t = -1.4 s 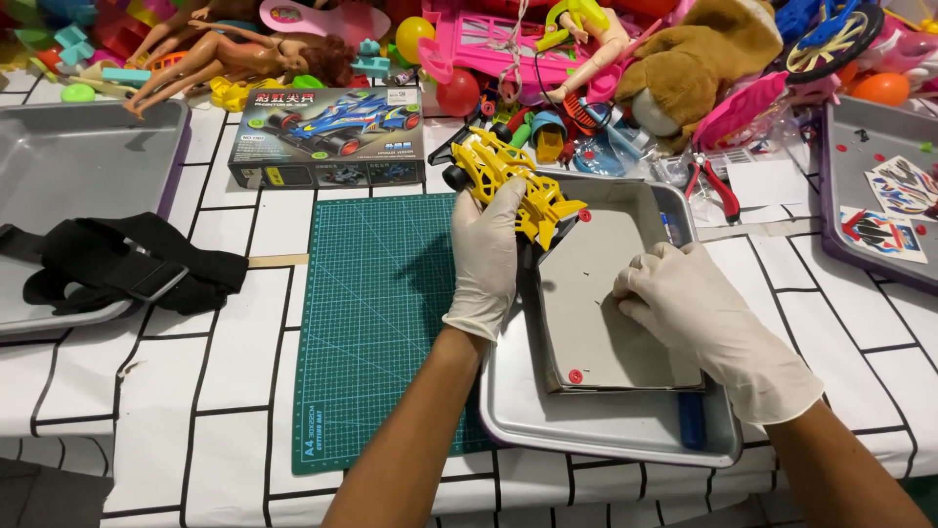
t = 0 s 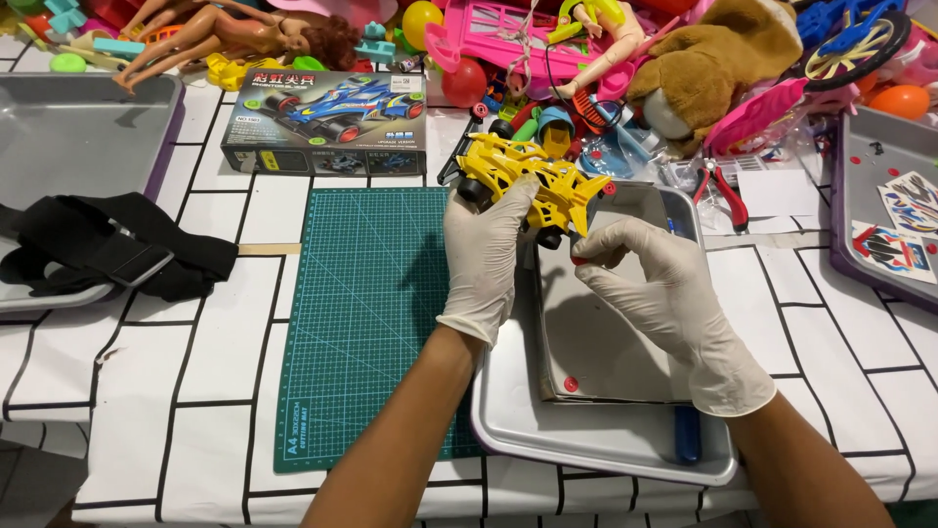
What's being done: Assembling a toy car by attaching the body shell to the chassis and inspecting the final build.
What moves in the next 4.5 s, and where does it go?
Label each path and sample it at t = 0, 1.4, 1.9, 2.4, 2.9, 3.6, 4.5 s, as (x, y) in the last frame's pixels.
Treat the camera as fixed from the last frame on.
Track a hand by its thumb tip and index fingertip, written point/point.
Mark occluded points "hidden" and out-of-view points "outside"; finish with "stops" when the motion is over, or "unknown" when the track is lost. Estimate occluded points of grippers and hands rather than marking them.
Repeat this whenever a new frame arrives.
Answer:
yellow toy car: (528, 183) (543, 197) (546, 198) (545, 197) (549, 198) (548, 196) (540, 186)
small red guide roller: (579, 261) (621, 214) (623, 220) hidden hidden (632, 220) (624, 209)
left hand: (545, 170)/(501, 157) (563, 183)/(521, 162) (559, 185)/(521, 161) (559, 180)/(523, 161) (567, 182)/(530, 161) (555, 178)/(523, 161) (547, 172)/(515, 158)
right hand: (573, 266)/(576, 252) (613, 216)/(617, 193) (619, 218)/(623, 199) (620, 220)/(622, 197) (638, 223)/(636, 204) (629, 220)/(622, 195) (650, 214)/(648, 172)

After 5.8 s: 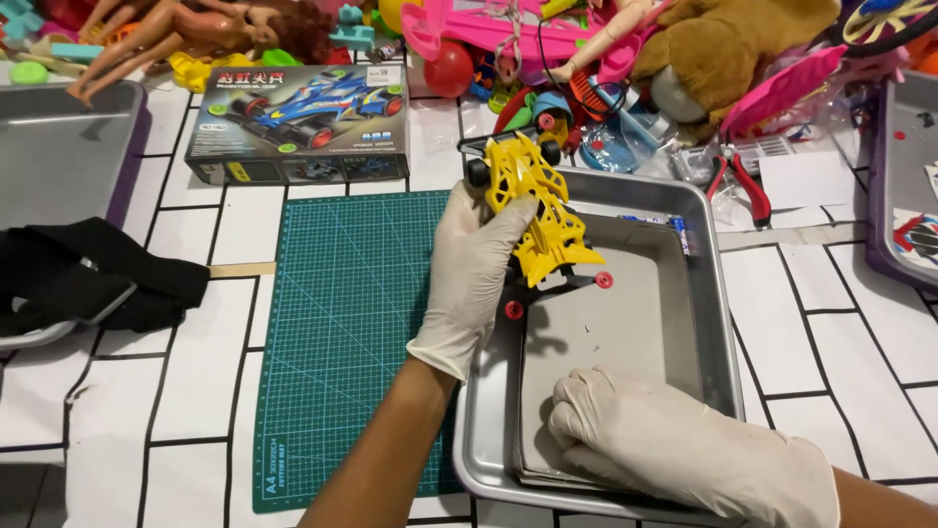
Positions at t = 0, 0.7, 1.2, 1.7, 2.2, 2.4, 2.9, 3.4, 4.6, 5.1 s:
yellow toy car: (533, 213) (603, 290) (606, 286) (604, 284) (599, 263) (607, 269) (611, 277) (634, 297) (596, 342) (596, 342)
small red guide roller: (604, 279) (620, 394) (619, 390) (617, 387) (652, 346) (649, 359) (654, 368) (683, 385) (636, 406) (636, 406)
small red guide roller: hidden (592, 193) (584, 194) (583, 192) (545, 177) (556, 175) (568, 186) (583, 204) (558, 274) (558, 274)
left hand: (530, 198)/(515, 170) (629, 287)/(588, 195) (624, 289)/(584, 199) (621, 284)/(580, 199) (591, 250)/(540, 191) (595, 262)/(555, 194) (608, 272)/(564, 207) (491, 171)/(479, 157) (537, 273)/(517, 247) (536, 268)/(536, 255)
right hand: (564, 451)/(578, 457) (591, 200)/(582, 182) (582, 187)/(574, 174) (589, 190)/(576, 171) (691, 197)/(676, 169) (657, 226)/(674, 166) (657, 220)/(674, 176) (673, 235)/(690, 186) (656, 329)/(679, 276) (555, 270)/(550, 260)

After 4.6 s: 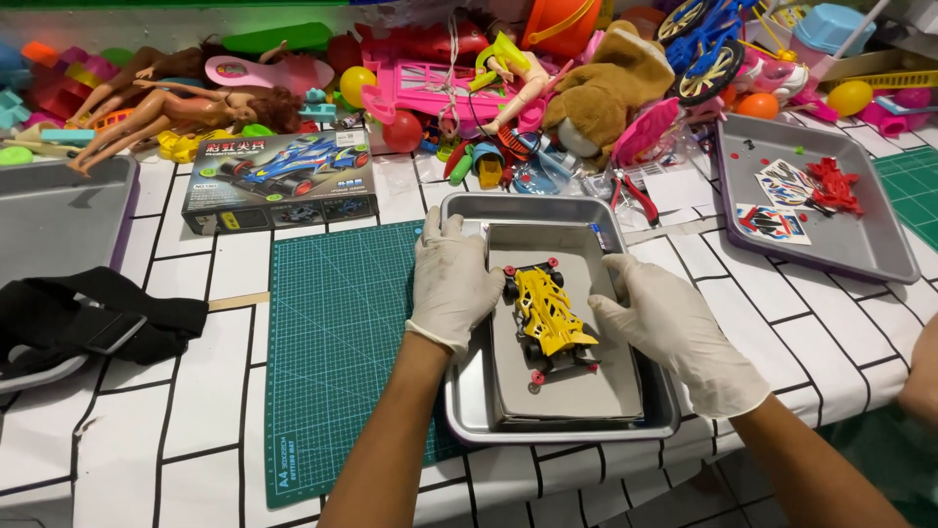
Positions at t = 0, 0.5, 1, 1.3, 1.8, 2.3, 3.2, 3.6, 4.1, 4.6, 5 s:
left hand: (498, 274)/(479, 257) (497, 269)/(495, 259) (511, 293)/(505, 284) (510, 294)/(508, 278) (510, 295)/(513, 282) (513, 289)/(510, 274) (512, 279)/(502, 261) stops
right hand: (594, 303)/(604, 263) (512, 270)/(506, 264) (523, 275)/(523, 270) (514, 260)/(519, 255) (516, 261)/(516, 261) (577, 301)/(579, 296) (595, 377)/(608, 359) (608, 362)/(618, 354) (597, 367)/(604, 366) (599, 362)/(609, 363) (601, 369)/(602, 360)

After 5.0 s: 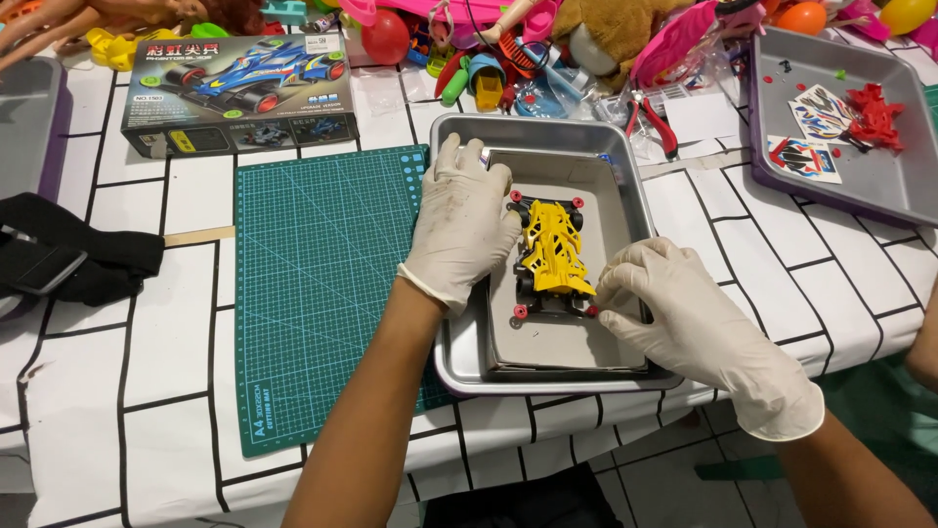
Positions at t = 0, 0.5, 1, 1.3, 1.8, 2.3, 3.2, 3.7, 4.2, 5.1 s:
left hand: (510, 215)/(501, 195) (520, 222)/(512, 199) (546, 239)/(533, 209) (548, 248)/(536, 220) stops
right hand: (606, 318)/(607, 308) (606, 330)/(616, 320) (600, 326)/(607, 313) (599, 328)/(605, 316) (594, 332)/(601, 319) (600, 328)/(602, 317) (600, 334)/(591, 311) (593, 334)/(589, 312) (595, 330)/(592, 314) (599, 329)/(588, 316)

